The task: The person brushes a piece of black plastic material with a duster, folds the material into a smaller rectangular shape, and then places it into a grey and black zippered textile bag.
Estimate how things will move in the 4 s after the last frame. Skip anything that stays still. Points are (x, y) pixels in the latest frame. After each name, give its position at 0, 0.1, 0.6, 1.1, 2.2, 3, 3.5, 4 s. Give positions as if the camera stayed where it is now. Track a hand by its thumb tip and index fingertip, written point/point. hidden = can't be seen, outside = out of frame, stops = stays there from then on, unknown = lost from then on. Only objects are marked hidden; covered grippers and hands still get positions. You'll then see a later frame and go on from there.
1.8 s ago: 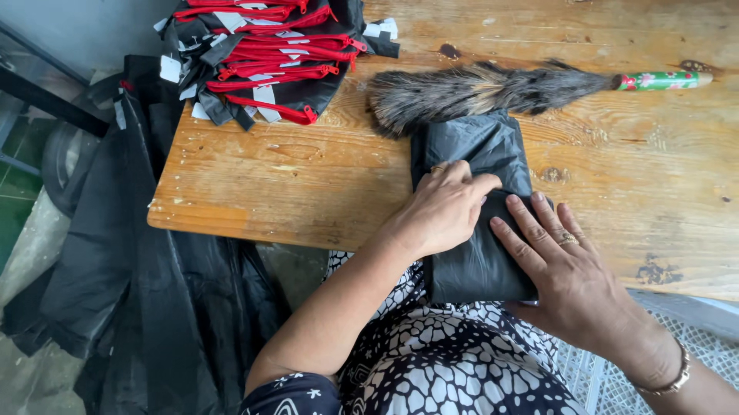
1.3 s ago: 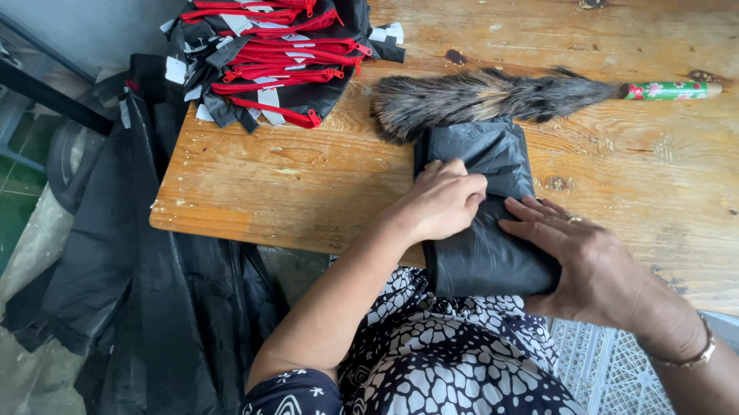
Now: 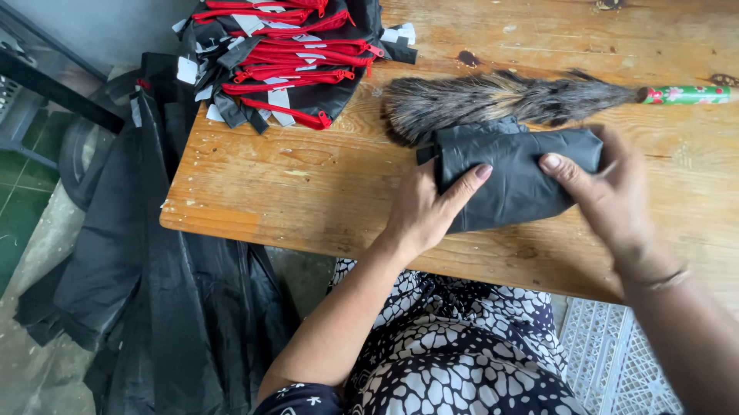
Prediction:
black folded plastic material: (510, 175) (519, 182) (496, 189) (492, 190) (525, 201) (501, 197) (515, 194) (570, 185)
left hand: (484, 170)/(482, 153) (486, 174)/(477, 170) (469, 154)/(423, 148) (484, 161)/(423, 160) (485, 221)/(480, 163) (460, 206)/(436, 133) (465, 200)/(455, 156) (532, 204)/(479, 135)
right hand: (545, 160)/(561, 131) (576, 157)/(575, 165) (541, 130)/(551, 147) (528, 128)/(538, 130) (549, 238)/(583, 188) (495, 285)/(518, 231) (546, 222)/(598, 191) (591, 209)/(648, 176)

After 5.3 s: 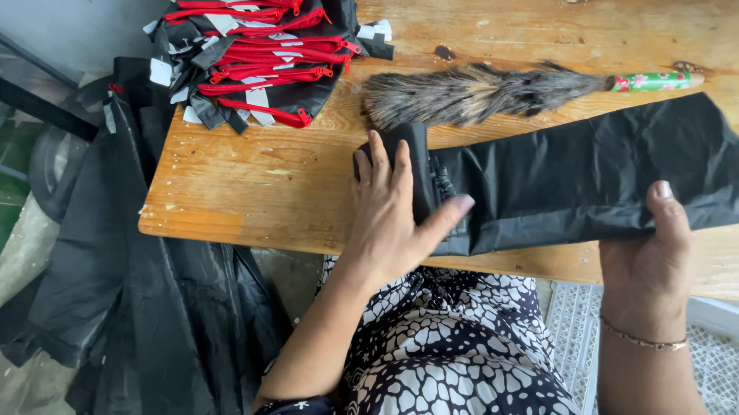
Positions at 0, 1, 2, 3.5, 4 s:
black folded plastic material: (548, 184) (530, 170) (513, 165) (520, 170) (526, 167)
left hand: (463, 200)/(400, 140) (391, 210)/(413, 153) (358, 177)/(366, 152) (443, 175)/(432, 130) (448, 178)/(438, 136)
right hand: (656, 187)/(651, 167) (652, 184)/(690, 164) (640, 178)/(659, 190) (703, 170)/(703, 133) (667, 169)/(676, 159)

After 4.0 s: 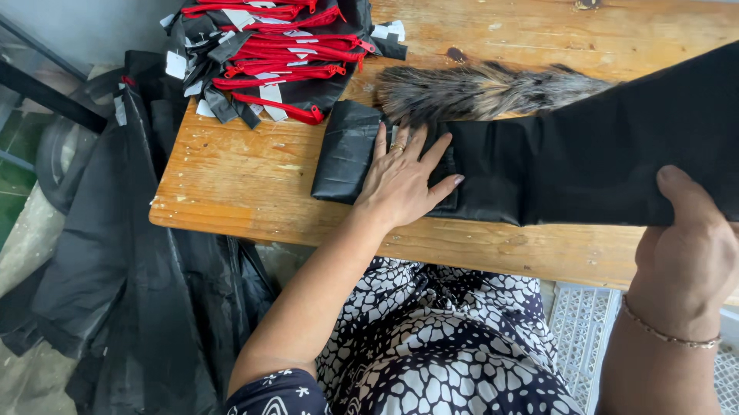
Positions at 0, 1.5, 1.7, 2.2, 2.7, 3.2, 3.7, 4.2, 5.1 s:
black folded plastic material: (537, 167) (527, 178) (532, 179) (542, 176) (453, 161) (430, 153) (462, 152) (520, 182) (490, 190)
left hand: (459, 177)/(449, 135) (504, 175)/(434, 144) (505, 185)/(436, 146) (506, 193)/(437, 150) (464, 171)/(448, 130) (467, 179)/(454, 137) (477, 195)/(465, 149) (510, 176)/(490, 162) (512, 177)/(484, 134)
right hand: (679, 172)/(688, 162) (608, 193)/(622, 183) (597, 196)/(647, 179) (578, 203)/(655, 180) (528, 209)/(515, 158) (501, 208)/(475, 160) (521, 199)/(579, 151) (549, 231)/(508, 261) (528, 182)/(552, 132)

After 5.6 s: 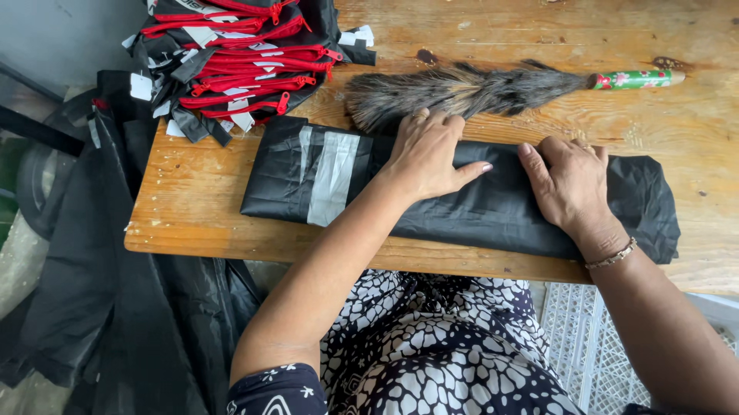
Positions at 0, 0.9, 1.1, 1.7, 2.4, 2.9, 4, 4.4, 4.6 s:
black folded plastic material: (466, 194) (465, 192) (465, 193) (469, 191) (481, 182) (484, 172) (415, 169) (436, 176) (439, 176)
left hand: (490, 168)/(456, 134) (481, 147)/(454, 144) (479, 145)/(458, 135) (477, 148)/(459, 140) (474, 143)/(459, 137) (469, 139)/(454, 133) (459, 157)/(449, 128) (458, 154)/(441, 108) (389, 137)/(368, 110)
right hand: (522, 150)/(546, 173) (518, 143)/(545, 155) (517, 144)/(545, 155) (518, 169)/(563, 139) (561, 214)/(558, 171) (579, 193)/(559, 192) (486, 235)/(481, 155) (507, 230)/(526, 160) (515, 234)/(540, 163)

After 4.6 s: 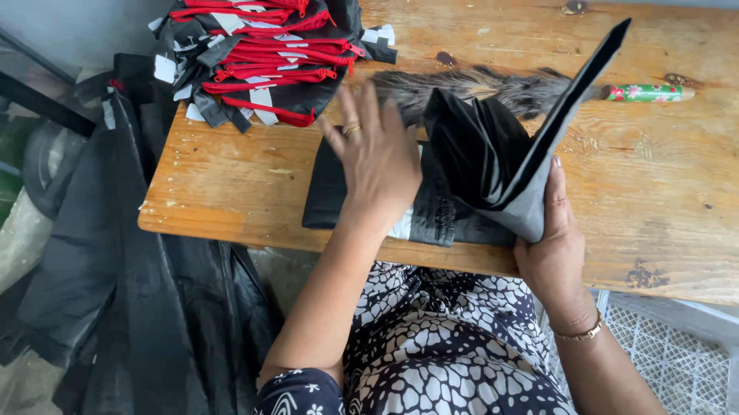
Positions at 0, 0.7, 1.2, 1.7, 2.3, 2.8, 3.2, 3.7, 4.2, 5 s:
black folded plastic material: (456, 173) (431, 172) (438, 169) (437, 167) (438, 176) (441, 184) (441, 183) (441, 186) (443, 179) (502, 195)
left hand: (412, 131)/(393, 104) (390, 124)/(405, 124) (354, 133)/(347, 143) (390, 146)/(361, 164) (382, 143)/(378, 163) (366, 108)/(392, 144) (389, 144)/(382, 152) (379, 140)/(372, 151) (361, 155)/(332, 135) (424, 177)/(402, 167)
right hand: (528, 234)/(559, 164) (503, 223)/(473, 178) (512, 222)/(483, 175) (529, 230)/(482, 171) (425, 107)/(443, 123) (406, 128)/(426, 142) (410, 119)/(430, 136) (388, 191)/(408, 149) (404, 178)/(421, 137) (434, 198)/(453, 153)

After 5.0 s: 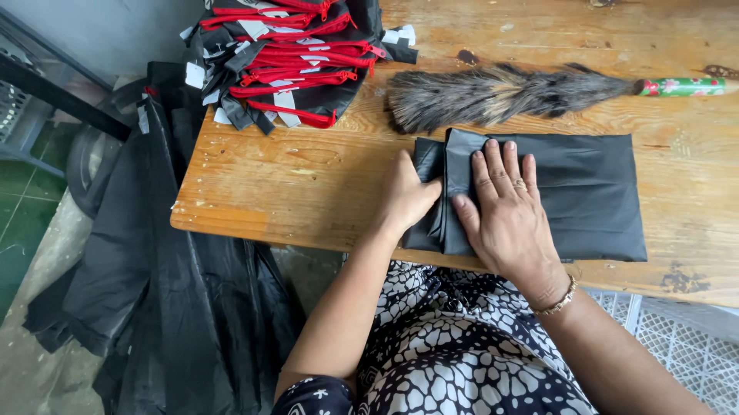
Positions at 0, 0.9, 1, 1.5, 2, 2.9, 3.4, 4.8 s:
black folded plastic material: (527, 196) (543, 195) (543, 196) (541, 191) (541, 186) (537, 194) (533, 188) (518, 184)
left hand: (446, 178)/(423, 168) (473, 188)/(461, 196) (468, 171)/(460, 193) (474, 171)/(465, 173) (472, 155)/(490, 172) (510, 265)/(528, 221) (481, 233)/(481, 163) (509, 202)/(486, 156)
right hand: (456, 199)/(476, 154) (466, 258)/(504, 175) (472, 257)/(502, 177) (488, 262)/(509, 180) (522, 226)/(543, 171) (521, 229)/(511, 189) (512, 227)/(500, 177) (478, 265)/(472, 202)

